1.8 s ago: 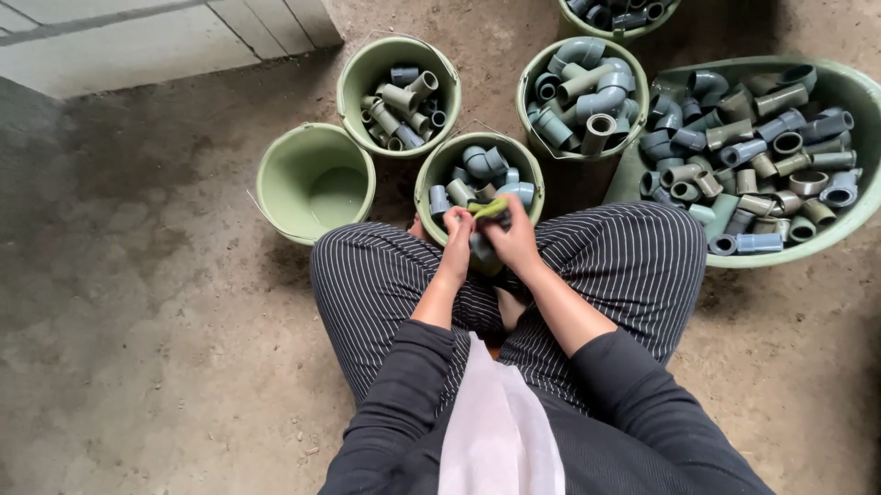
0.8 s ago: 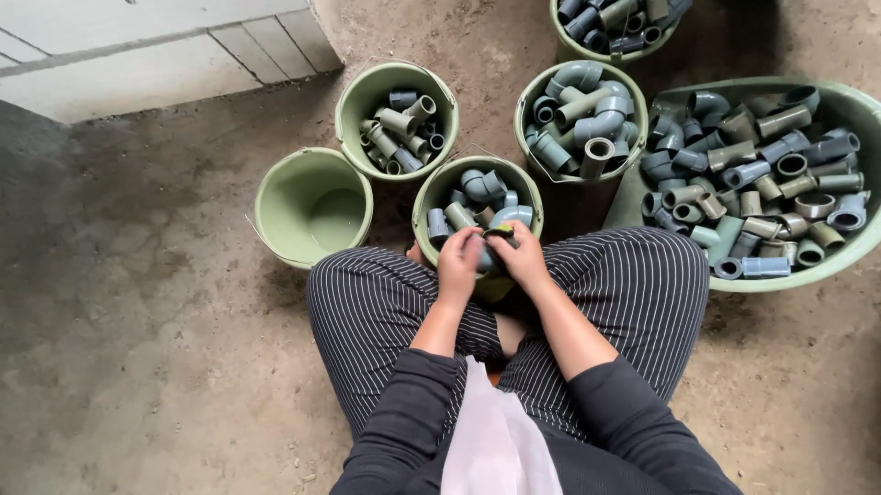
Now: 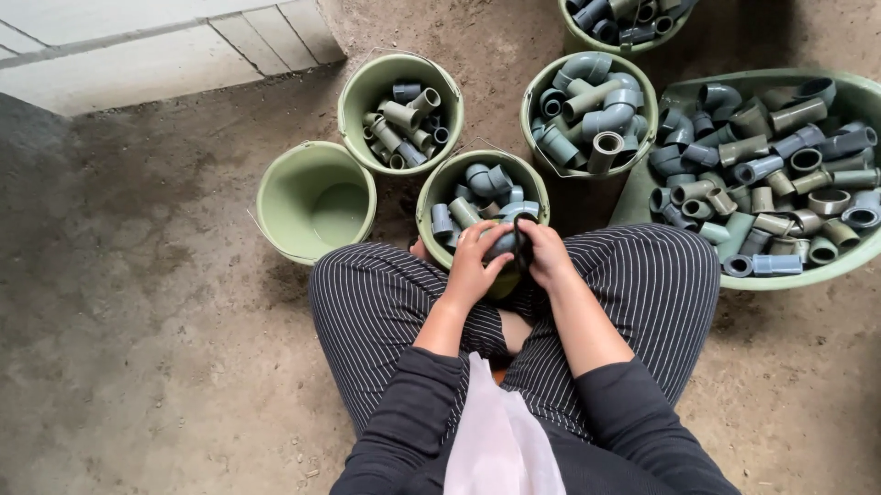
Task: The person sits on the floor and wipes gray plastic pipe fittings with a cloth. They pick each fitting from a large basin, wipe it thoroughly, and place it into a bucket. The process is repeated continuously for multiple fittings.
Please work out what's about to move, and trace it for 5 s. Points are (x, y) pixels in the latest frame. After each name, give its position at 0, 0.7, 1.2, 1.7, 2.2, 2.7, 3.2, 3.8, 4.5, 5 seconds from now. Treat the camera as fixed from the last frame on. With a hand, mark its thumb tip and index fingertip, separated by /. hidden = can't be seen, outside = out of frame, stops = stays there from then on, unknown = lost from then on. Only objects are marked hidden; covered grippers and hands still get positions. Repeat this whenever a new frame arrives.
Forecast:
yellow-green and black cloth: (520, 250) (496, 252) (521, 228) (492, 257) (501, 247) (475, 285) (534, 223) (522, 210) (520, 240) (511, 225)
blue-gray elbow pipe fitting: (501, 242) (476, 217) (476, 233) (464, 260) (476, 232) (482, 267) (511, 225) (495, 243) (501, 240) (492, 237)
left hand: (513, 257)/(511, 226) (484, 229)/(461, 205) (459, 221)/(478, 224) (444, 222)/(483, 243) (480, 228)/(469, 212) (503, 245)/(506, 262) (517, 248)/(499, 216) (479, 229)/(506, 241) (477, 235)/(469, 207) (509, 259)/(511, 265)
right hand: (516, 219)/(526, 236) (486, 248)/(490, 243) (547, 198)/(532, 194) (489, 269)/(498, 266) (502, 233)/(512, 249) (468, 303)/(498, 292) (556, 210)/(538, 218) (517, 226)/(516, 205) (517, 236)/(511, 232) (492, 260)/(506, 206)

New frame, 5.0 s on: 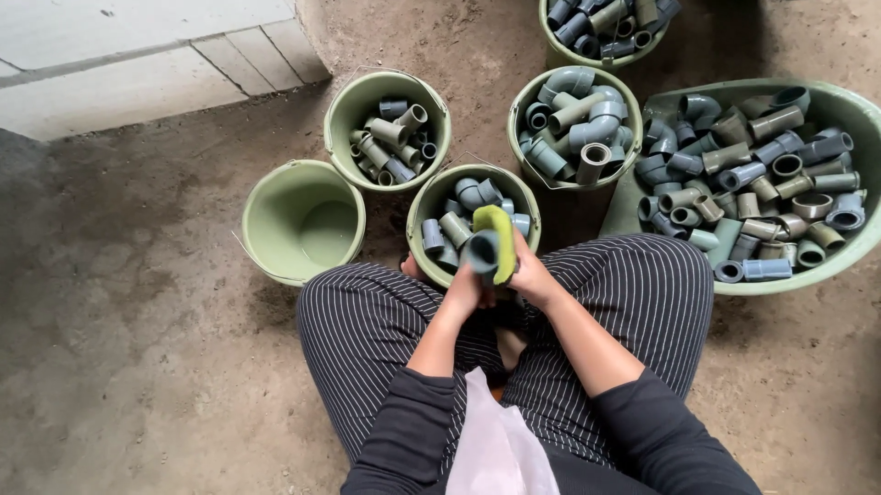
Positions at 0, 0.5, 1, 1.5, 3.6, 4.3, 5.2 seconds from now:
yellow-green and black cloth: (500, 241) (516, 267) (527, 233) (516, 230) (480, 263) (477, 253) (528, 248)
blue-gray elbow pipe fitting: (482, 253) (515, 235) (490, 233) (491, 245) (466, 216) (461, 215) (504, 242)
left hand: (500, 274)/(501, 280) (485, 250)/(477, 230) (483, 252)/(471, 244) (490, 258)/(476, 248) (449, 232)/(461, 228) (449, 236)/(473, 230) (504, 262)/(487, 245)
right hand: (483, 276)/(495, 222) (539, 219)/(526, 226) (518, 233)/(527, 222) (514, 241)/(516, 217) outside (486, 229)/(489, 203) (509, 234)/(503, 236)

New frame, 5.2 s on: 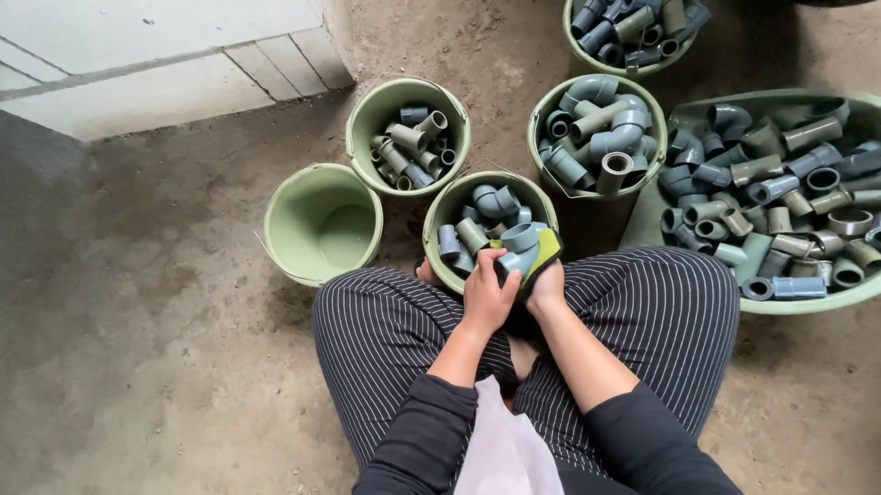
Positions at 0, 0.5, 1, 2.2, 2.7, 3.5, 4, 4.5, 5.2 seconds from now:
yellow-green and black cloth: (541, 257) (543, 257) (514, 254) (504, 258) (503, 259) (528, 266) (527, 259) (532, 264) (515, 253)
blue-gray elbow pipe fitting: (518, 250) (519, 254) (506, 262) (498, 245) (490, 258) (510, 263) (512, 261) (513, 275) (505, 281)
left hand: (516, 271)/(500, 253) (518, 278)/(501, 258) (513, 274)/(499, 257) (478, 263)/(482, 252) (473, 262)/(488, 256) (485, 266)/(492, 260) (520, 275)/(506, 256) (493, 259)/(499, 256) (481, 256)/(478, 244)
right hand: (523, 242)/(516, 245) (534, 233)/(524, 236) (519, 233)/(516, 233) (499, 255)/(519, 225) (485, 265)/(517, 227) (533, 232)/(520, 236) (523, 226)/(514, 242) (537, 236)/(522, 234) (504, 235)/(501, 231)

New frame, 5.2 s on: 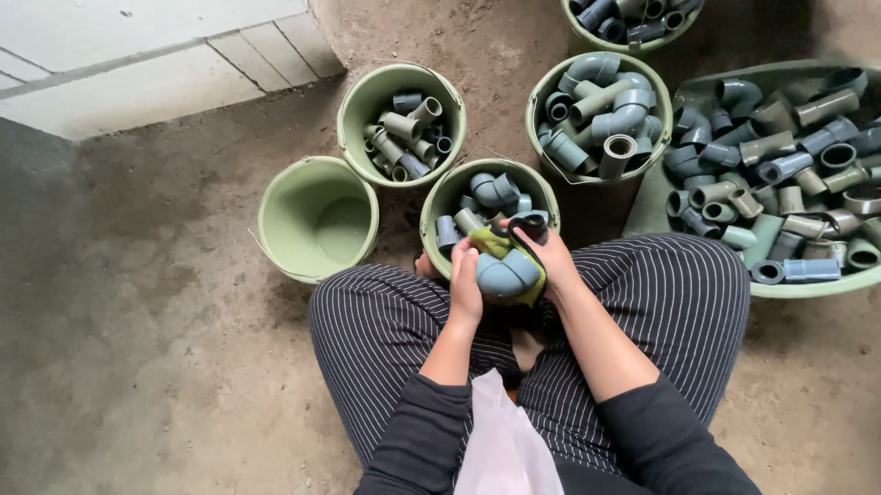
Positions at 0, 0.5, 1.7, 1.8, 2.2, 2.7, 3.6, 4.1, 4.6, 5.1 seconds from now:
yellow-green and black cloth: (515, 245) (519, 262) (532, 269) (529, 272) (532, 267) (524, 252) (524, 283) (520, 259) (524, 257) (564, 240)
blue-gray elbow pipe fitting: (505, 274) (477, 267) (510, 249) (509, 247) (518, 253) (500, 247) (510, 245) (445, 200) (369, 118) (369, 118)
left hand: (480, 249)/(476, 236) (443, 227)/(476, 236) (523, 277)/(497, 241) (521, 276)/(497, 235) (510, 274)/(520, 250) (481, 239)/(504, 265) (505, 261)/(492, 241) (439, 217)/(433, 217) (463, 237)/(459, 215) (478, 244)/(466, 208)
right hand: (503, 227)/(500, 222) (526, 231)/(521, 217) (539, 215)/(523, 230) (537, 216)/(522, 231) (538, 212)/(532, 234) (527, 228)/(530, 232) (512, 240)/(510, 216) (532, 218)/(538, 210) (558, 209)/(550, 201) (566, 211)/(550, 203)

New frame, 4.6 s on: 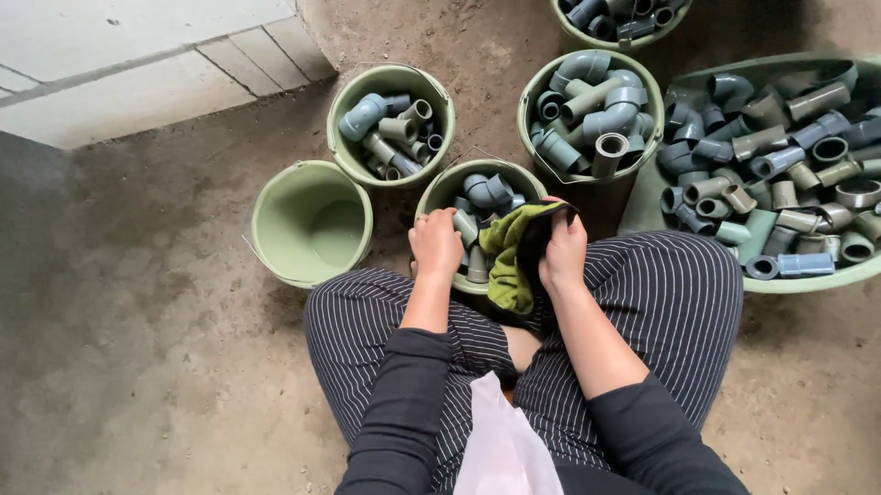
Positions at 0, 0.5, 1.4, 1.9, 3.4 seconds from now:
yellow-green and black cloth: (520, 254) (560, 236) (517, 268) (502, 266) (494, 261)
gray-green straight pipe fitting: (465, 227) (471, 232) (503, 268) (487, 264) (488, 288)
left hand: (459, 235)/(454, 213) (474, 241)/(461, 205) (513, 291)/(492, 230) (503, 277)/(496, 230) (476, 278)/(477, 228)
right hand: (554, 205)/(545, 198) (562, 207)/(546, 200) (514, 230)/(500, 239) (493, 235)/(488, 246) (488, 256)/(483, 252)

